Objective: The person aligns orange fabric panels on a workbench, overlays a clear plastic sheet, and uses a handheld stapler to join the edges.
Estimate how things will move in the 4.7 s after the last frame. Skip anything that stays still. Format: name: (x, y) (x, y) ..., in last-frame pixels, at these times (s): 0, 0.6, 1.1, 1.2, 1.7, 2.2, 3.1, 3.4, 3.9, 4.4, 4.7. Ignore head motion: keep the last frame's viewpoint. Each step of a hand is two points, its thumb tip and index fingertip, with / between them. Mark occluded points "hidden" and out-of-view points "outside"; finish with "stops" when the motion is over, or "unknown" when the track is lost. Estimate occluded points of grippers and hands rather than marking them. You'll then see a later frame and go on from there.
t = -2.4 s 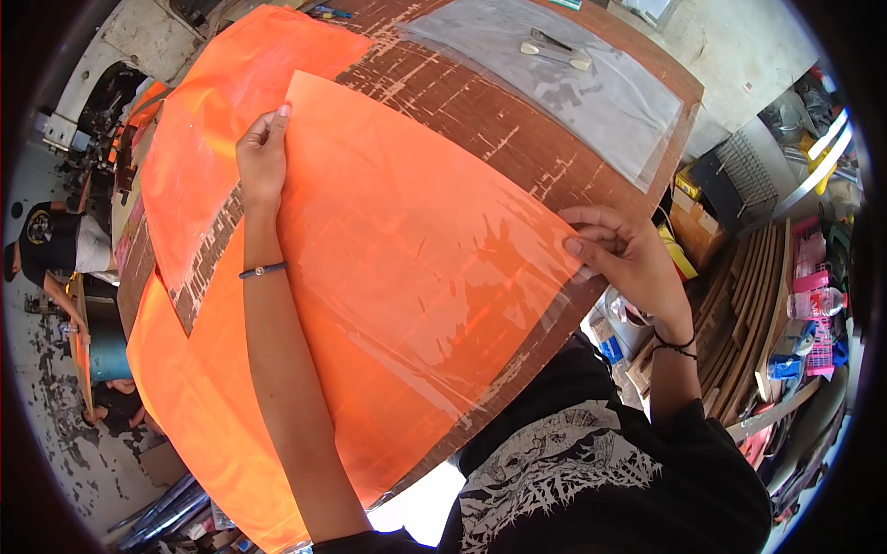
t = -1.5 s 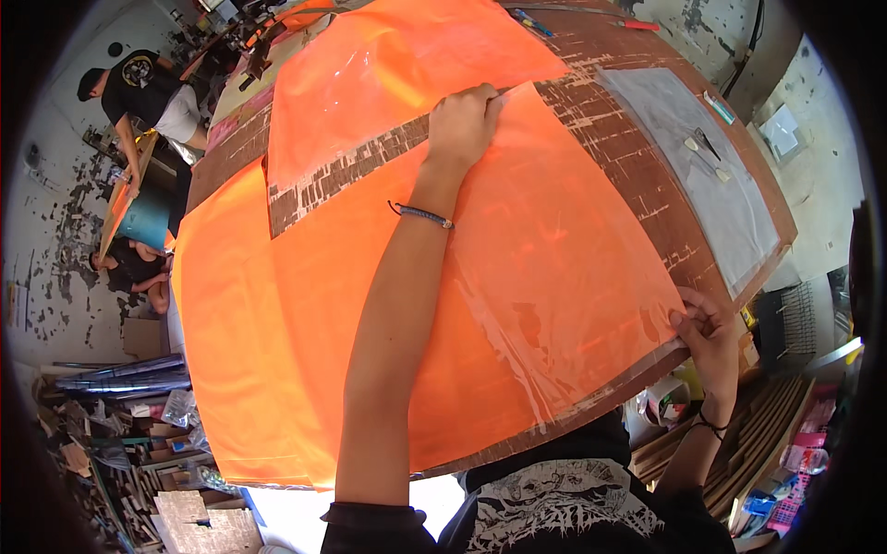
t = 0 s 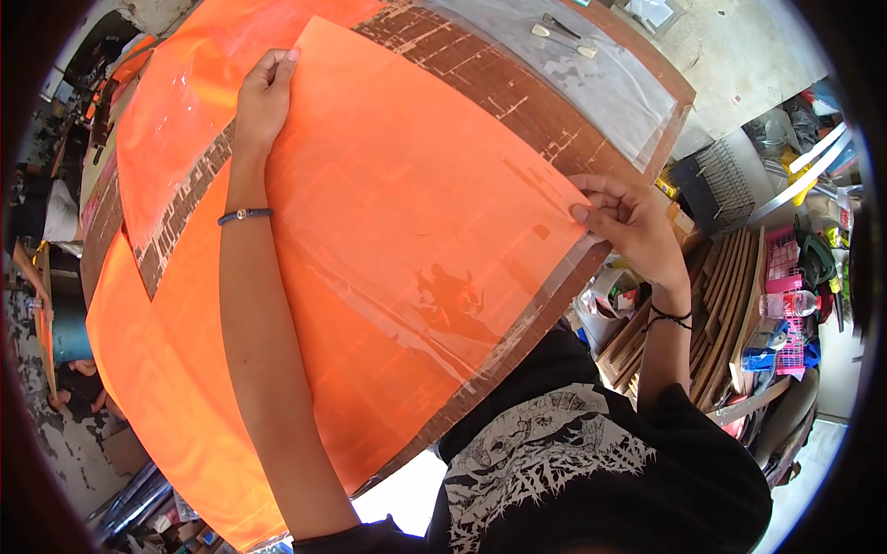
orange fabric panel: (363, 249) (360, 243) (358, 244) (355, 248) (372, 256) (385, 272) (358, 289) (371, 295) (371, 295) (371, 312) (373, 307)
clear plastic sheet: (423, 208) (424, 205) (418, 207) (415, 209) (438, 227) (450, 244) (444, 242) (459, 263) (459, 263) (464, 283) (463, 281)
small metal stapler with cream ends: (563, 36) (563, 36) (567, 27) (612, 38) (678, 241) (644, 279) (637, 277) (626, 291) (588, 376) (596, 374) (574, 387)
left hand: (295, 47)/(302, 58) (296, 48)/(303, 60) (295, 46)/(305, 54) (294, 45)/(304, 53) (320, 51)/(319, 65) (357, 67)/(348, 76) (270, 142)/(273, 142) (261, 179)/(257, 153) (530, 477)/(510, 418) (542, 423)/(520, 377) (537, 390)/(542, 370)
right hand: (580, 207)/(568, 184) (591, 79)/(592, 69) (558, 29)/(572, 30) (608, 45)/(606, 45) (680, 231)/(665, 229) (630, 271)/(621, 267) (612, 266)/(618, 268) (641, 262)/(606, 264) (596, 355)/(575, 362) (600, 355)/(585, 357) (577, 380)/(557, 371)

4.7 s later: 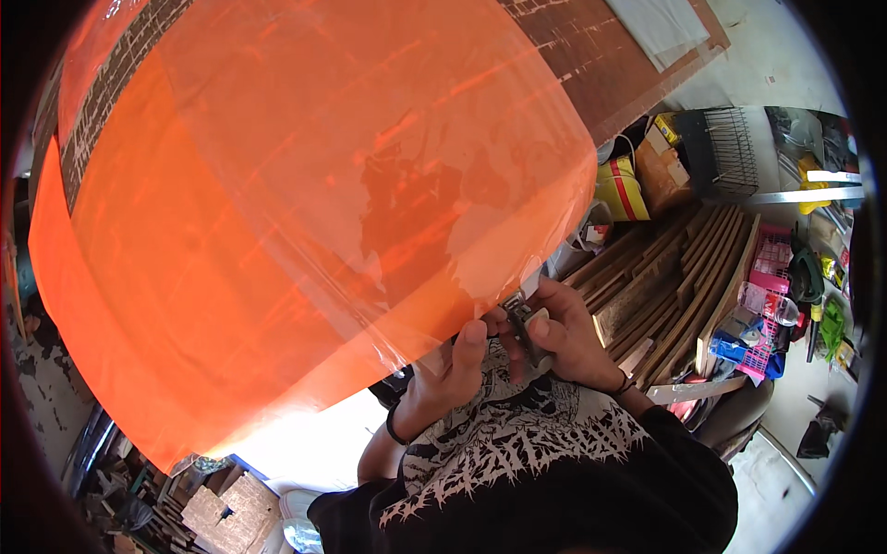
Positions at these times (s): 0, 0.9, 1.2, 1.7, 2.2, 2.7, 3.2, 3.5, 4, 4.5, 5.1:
orange fabric panel: (284, 187) (271, 165) (279, 162) (282, 169) (279, 177) (284, 197) (287, 201) (287, 201) (286, 200) (283, 196) (261, 186)
clear plastic sheet: (388, 152) (371, 113) (383, 118) (384, 127) (378, 132) (382, 152) (383, 155) (383, 156) (392, 156) (380, 149) (352, 134)
small metal stapler with cream ends: (524, 328) (527, 322) (530, 323) (529, 325) (525, 325) (525, 319) (525, 317) (523, 316) (525, 311) (590, 248) (636, 166)
left hand: (473, 323)/(484, 295) (490, 297)/(504, 288) (483, 296)/(495, 285) (479, 301)/(500, 283) (489, 302)/(502, 284) (498, 298)/(499, 277) (497, 295)/(498, 274) (498, 296)/(497, 274) (498, 299)/(498, 278) (482, 298)/(495, 271) (440, 366)/(448, 357)
right hand: (529, 319)/(505, 300) (527, 315)/(507, 298) (530, 320)/(501, 289) (530, 318)/(496, 288) (519, 319)/(491, 277) (517, 309)/(492, 273) (515, 307)/(490, 270) (514, 305)/(488, 270) (513, 304)/(490, 271) (618, 216)/(557, 200) (564, 166)/(591, 136)

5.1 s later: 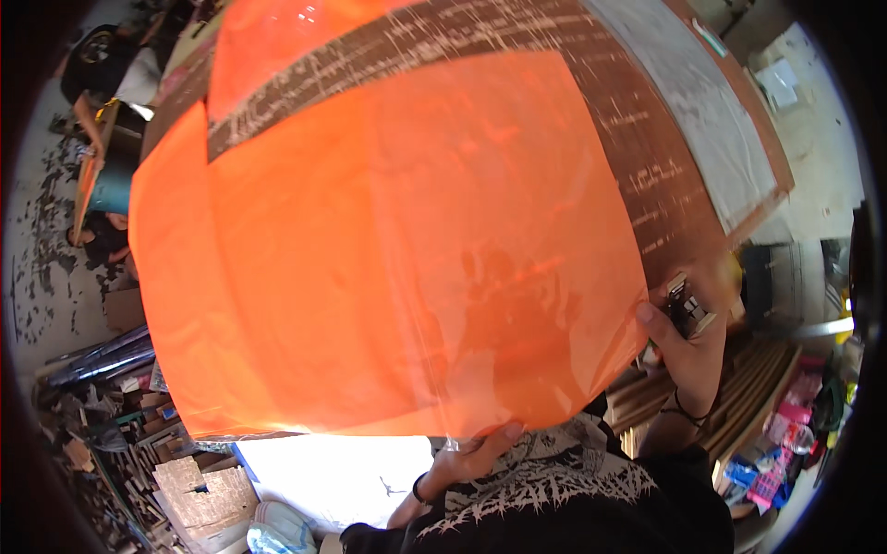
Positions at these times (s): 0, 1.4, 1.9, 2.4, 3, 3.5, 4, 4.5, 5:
orange fabric panel: (409, 249) (463, 183) (471, 209) (467, 218) (483, 241) (477, 245) (473, 243) stops
clear plastic sheet: (506, 242) (512, 282) (508, 289) (495, 294) (504, 307) (498, 309) stops
small metal stapler with cream ends: (686, 309) (669, 356) (648, 368) (630, 385) (581, 403) stops
left hand: (509, 429)/(517, 423) (335, 335)/(336, 316) (336, 459)/(326, 422) (548, 400)/(563, 378) (551, 380)/(570, 371) (553, 383)/(571, 369) (557, 380)/(573, 372) (560, 380)/(574, 378) (560, 378)/(571, 381)
right hand: (641, 302)/(662, 284) (638, 321)/(655, 328) (606, 347)/(627, 343) (648, 367)/(624, 356) (596, 388)/(563, 373) (585, 380)/(561, 366) (587, 377)/(563, 363) stops

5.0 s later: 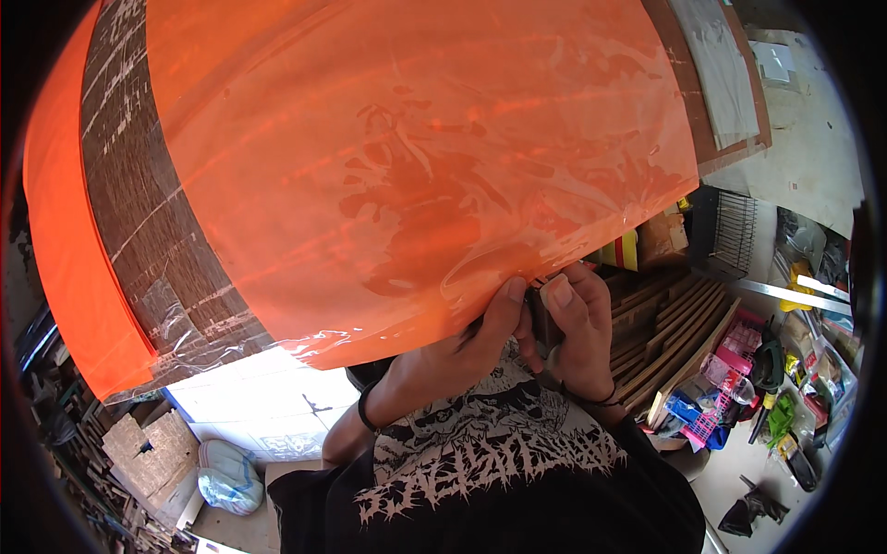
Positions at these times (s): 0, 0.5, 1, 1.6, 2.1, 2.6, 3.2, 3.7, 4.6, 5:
orange fabric panel: (391, 83) (388, 81) (391, 76) (407, 64) (405, 74) (394, 78) (393, 78) (391, 79) (385, 87) (385, 90)
small metal stapler with cream ends: (546, 312) (544, 310) (554, 308) (587, 286) (548, 313) (554, 310) (585, 288) (591, 287) (542, 316) (541, 316)
left hand: (516, 282)/(529, 287) (513, 279)/(529, 288) (511, 279)/(530, 292) (500, 283)/(515, 276) (503, 273)/(520, 276) (507, 280)/(517, 270) (505, 283)/(506, 266) (504, 284)/(507, 268) (512, 284)/(519, 283) (512, 287)/(517, 279)
right hand: (551, 276)/(516, 261) (550, 275)/(517, 258) (593, 275)/(525, 248) (608, 288)/(576, 214) (568, 309)/(514, 247) (577, 311)/(515, 257) (529, 281)/(531, 236) (545, 279)/(543, 242) (557, 294)/(524, 255) (548, 287)/(522, 253)

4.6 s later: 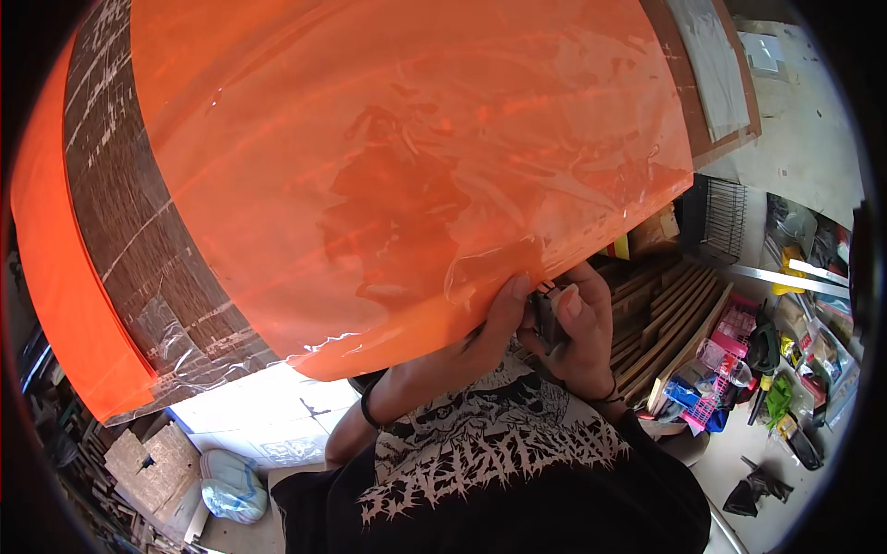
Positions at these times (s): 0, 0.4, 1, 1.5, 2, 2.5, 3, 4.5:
orange fabric panel: (381, 86) (381, 88) (381, 87) (379, 88) (375, 88) (381, 87) (395, 55) outside
clear plastic sheet: (416, 177) (414, 179) (415, 178) (412, 179) (412, 178) (411, 177) (424, 159) (370, 33)
small metal stapler with cream ends: (550, 313) (549, 313) (548, 310) (546, 310) (544, 311) (555, 308) (644, 261) (767, 161)
left hand: (517, 282)/(523, 280) (517, 285)/(521, 276) (517, 288)/(522, 275) (518, 284)/(523, 270) (514, 282)/(522, 272) (512, 279)/(524, 276) (510, 285)/(522, 290) (346, 199)/(360, 197)
right hand: (565, 291)/(528, 253) (555, 284)/(526, 251) (554, 281)/(525, 252) (552, 282)/(524, 251) (551, 279)/(525, 253) (591, 283)/(529, 241) (650, 236)/(632, 215) (719, 106)/(729, 109)

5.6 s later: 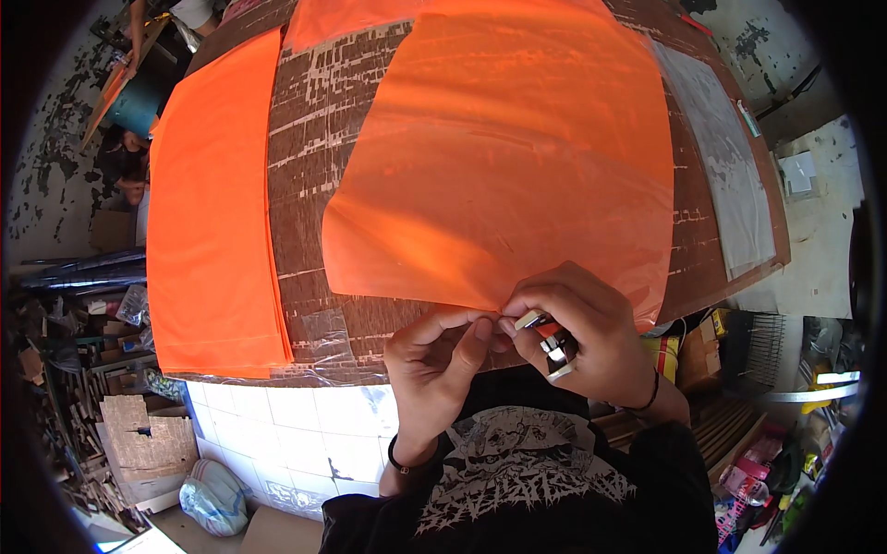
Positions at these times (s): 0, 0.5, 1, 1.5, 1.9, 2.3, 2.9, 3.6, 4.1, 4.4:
orange fabric panel: (520, 145) (511, 145) (505, 144) (506, 151) (511, 155) (507, 158) (510, 159) (532, 174) (523, 173) (518, 172)
clear plastic sheet: (506, 222) (500, 212) (499, 204) (499, 209) (503, 213) (502, 216) (501, 216) (523, 227) (515, 223) (510, 223)
small metal stapler with cream ends: (550, 343) (556, 293) (546, 295) (544, 299) (547, 304) (543, 316) (559, 307) (589, 349) (585, 338) (593, 324)
left hand: (482, 323)/(492, 306) (475, 297)/(477, 281) (481, 299)/(476, 289) (479, 302)/(473, 292) (469, 309)/(469, 293) (472, 315)/(474, 298) (483, 312)/(483, 299) (528, 311)/(527, 293) (522, 311)/(525, 302) (522, 314)/(524, 306)
right hand: (517, 329)/(517, 306) (512, 299)/(517, 297) (507, 308)/(511, 300) (508, 309)/(508, 298) (507, 307)/(512, 299) (508, 319)/(507, 301) (518, 315)/(521, 300) (575, 308)/(574, 291) (569, 311)/(566, 287) (566, 312)/(561, 292)

